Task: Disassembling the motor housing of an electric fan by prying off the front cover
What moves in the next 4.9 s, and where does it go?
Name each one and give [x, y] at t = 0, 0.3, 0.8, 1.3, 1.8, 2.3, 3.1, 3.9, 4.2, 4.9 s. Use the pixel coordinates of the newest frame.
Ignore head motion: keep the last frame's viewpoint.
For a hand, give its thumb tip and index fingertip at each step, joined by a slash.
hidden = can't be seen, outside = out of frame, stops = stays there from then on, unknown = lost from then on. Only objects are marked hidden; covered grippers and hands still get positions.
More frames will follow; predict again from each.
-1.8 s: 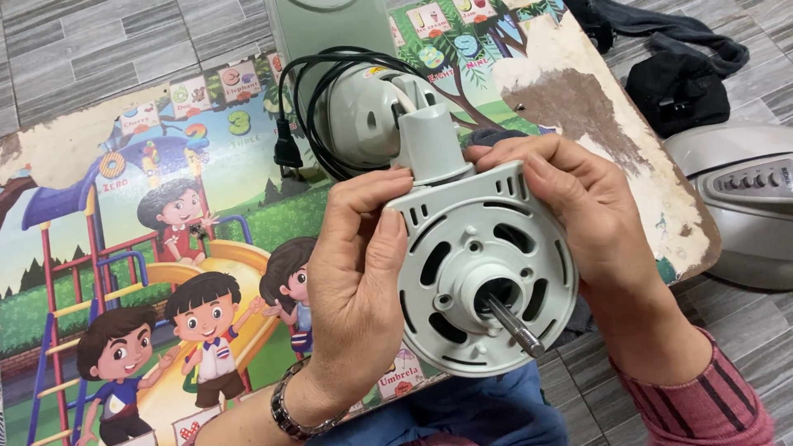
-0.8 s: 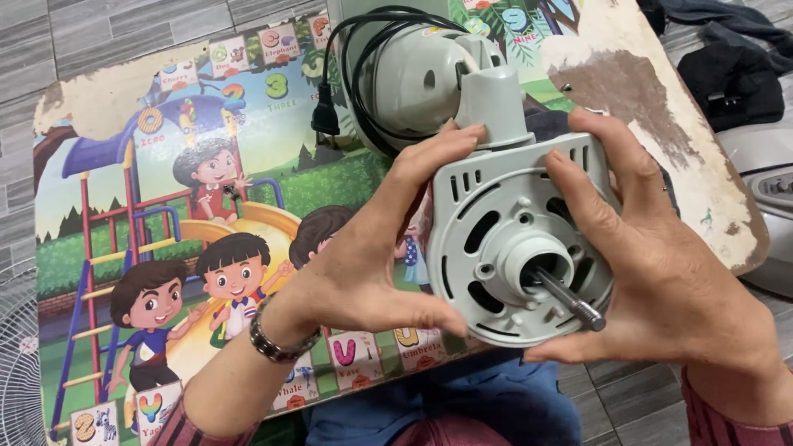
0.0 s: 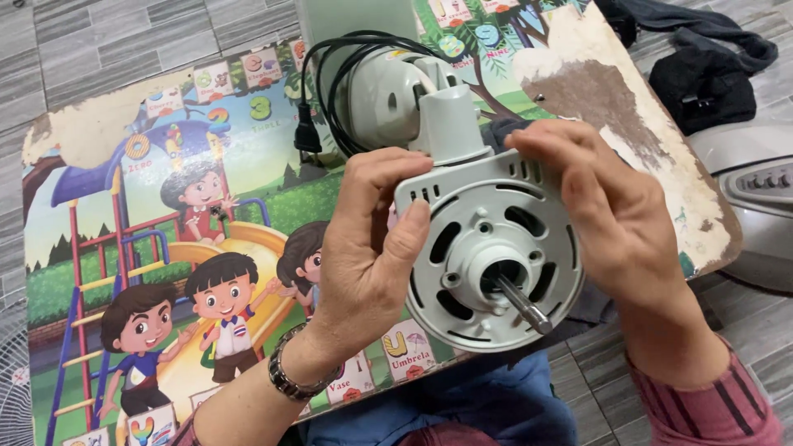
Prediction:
pale green round front motor cover: [488, 254] [494, 257] [497, 268] [508, 278] [493, 273] [484, 268] [517, 259] [499, 257] stops
pale green fan body with motor and cord: [439, 114] [445, 117] [461, 118] [478, 117] [470, 121] [459, 126] [479, 118] [448, 120] stops
left hand: [423, 212]/[426, 167] [422, 213]/[431, 166] [417, 220]/[439, 171] [544, 409]/[480, 216] [500, 335]/[495, 205] [477, 366]/[473, 211] [526, 361]/[496, 195] [400, 196]/[423, 176] [425, 205]/[425, 176] [424, 200]/[429, 178]
right hand: [559, 174]/[516, 142] [549, 154]/[514, 151] [577, 161]/[518, 169] [554, 164]/[514, 161] [514, 329]/[564, 161] [510, 336]/[561, 181] [657, 344]/[558, 167] [552, 170]/[526, 155] [546, 171]/[547, 121] [554, 176]/[537, 135]

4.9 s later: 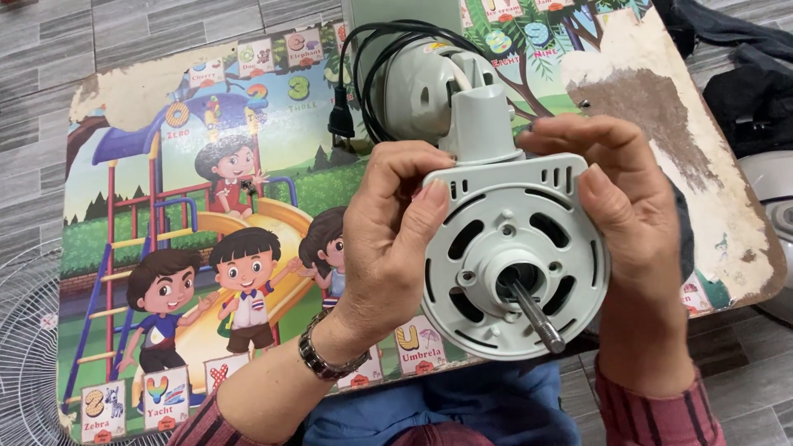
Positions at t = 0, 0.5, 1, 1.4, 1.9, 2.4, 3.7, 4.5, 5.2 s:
pale green fan body with motor and cord: [471, 114] [475, 111] [483, 111] [473, 113] [480, 115] [488, 113] [474, 125] [472, 122] [478, 124]
left hand: [441, 191]/[448, 170] [449, 179]/[454, 154] [479, 45]/[505, 83] [465, 41]/[508, 70] [447, 22]/[495, 71] [457, 20]/[501, 70] [443, 34]/[479, 81] [434, 32]/[472, 79] [445, 36]/[483, 86]
right hand: [580, 179]/[567, 135] [496, 310]/[511, 245] [493, 309]/[515, 248] [457, 387]/[513, 243] [462, 340]/[545, 240] [444, 342]/[554, 240] [472, 367]/[544, 243] [469, 362]/[544, 252] [468, 362]/[547, 248]

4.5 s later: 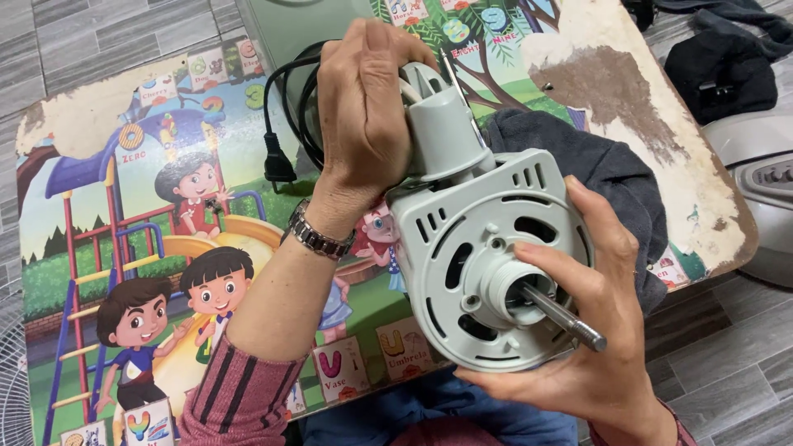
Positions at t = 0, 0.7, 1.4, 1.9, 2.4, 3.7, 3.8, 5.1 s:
left hand: [382, 37]/[430, 80] [393, 40]/[441, 85] [392, 42]/[440, 86] [387, 38]/[436, 81] [388, 43]/[436, 85] [409, 39]/[447, 85] [408, 37]/[444, 81] [410, 53]/[441, 95]
right hand: [458, 364]/[519, 247] [457, 364]/[521, 243] [451, 359]/[518, 244] [456, 360]/[521, 249] [467, 366]/[531, 247] [448, 353]/[524, 241] [455, 357]/[530, 240] [475, 376]/[518, 255]

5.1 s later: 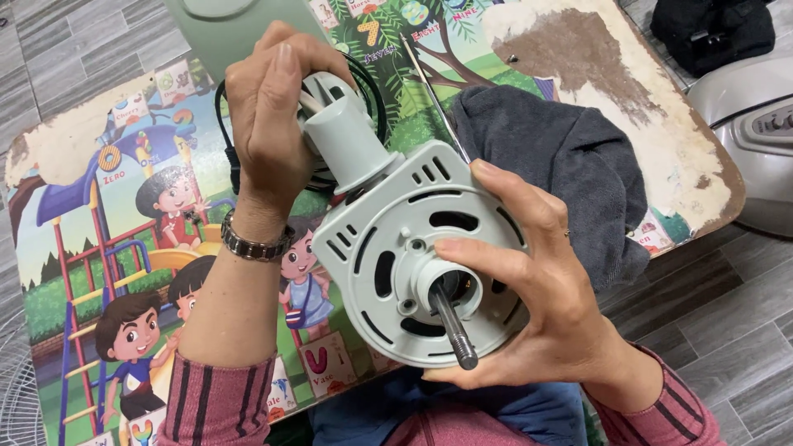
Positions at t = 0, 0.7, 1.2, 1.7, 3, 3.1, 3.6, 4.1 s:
left hand: [294, 61]/[353, 94] [299, 70]/[347, 94] [300, 74]/[347, 92] [298, 78]/[349, 95] [301, 82]/[332, 28] [296, 87]/[323, 29] [286, 218]/[323, 154] [266, 108]/[330, 55]

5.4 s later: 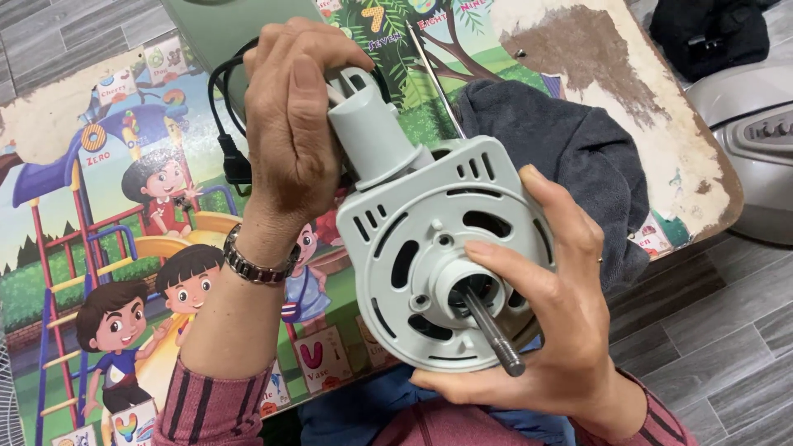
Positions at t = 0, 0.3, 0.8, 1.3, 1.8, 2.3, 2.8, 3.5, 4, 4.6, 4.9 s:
pale green round front motor cover: [446, 258] [449, 252] [460, 272] [476, 269] [473, 268] [470, 264] [463, 255] [451, 261] [441, 262] [435, 259] [432, 265]
left hand: [310, 61]/[371, 69] [299, 65]/[367, 71] [296, 69]/[356, 65] [303, 75]/[362, 70] [312, 70]/[368, 69] [304, 74]/[365, 72] [314, 70]/[375, 73] [319, 66]/[382, 70] [316, 72]/[379, 79] stops
right hand: [412, 364]/[473, 242] [407, 372]/[482, 248] [441, 409]/[493, 248] [434, 409]/[510, 255] [427, 398]/[507, 255] [425, 391]/[501, 252] [418, 366]/[489, 248] [409, 364]/[467, 252] [406, 358]/[458, 255] [401, 375]/[453, 253] [421, 372]/[441, 272]

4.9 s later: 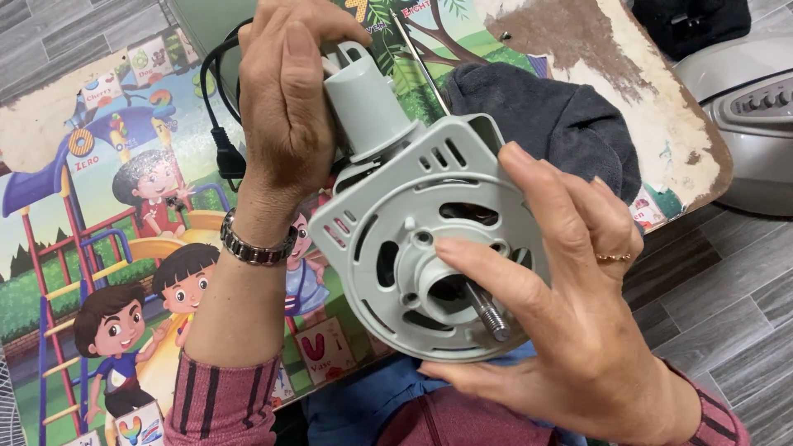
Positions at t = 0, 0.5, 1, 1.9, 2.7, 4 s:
pale green round front motor cover: [430, 244] [442, 238] [443, 237] [449, 227] [444, 223] [444, 238]
right hand: [424, 357]/[441, 247] [457, 372]/[452, 244] [479, 371]/[451, 246] [420, 339]/[464, 219] [433, 345]/[458, 213] [423, 345]/[455, 224]

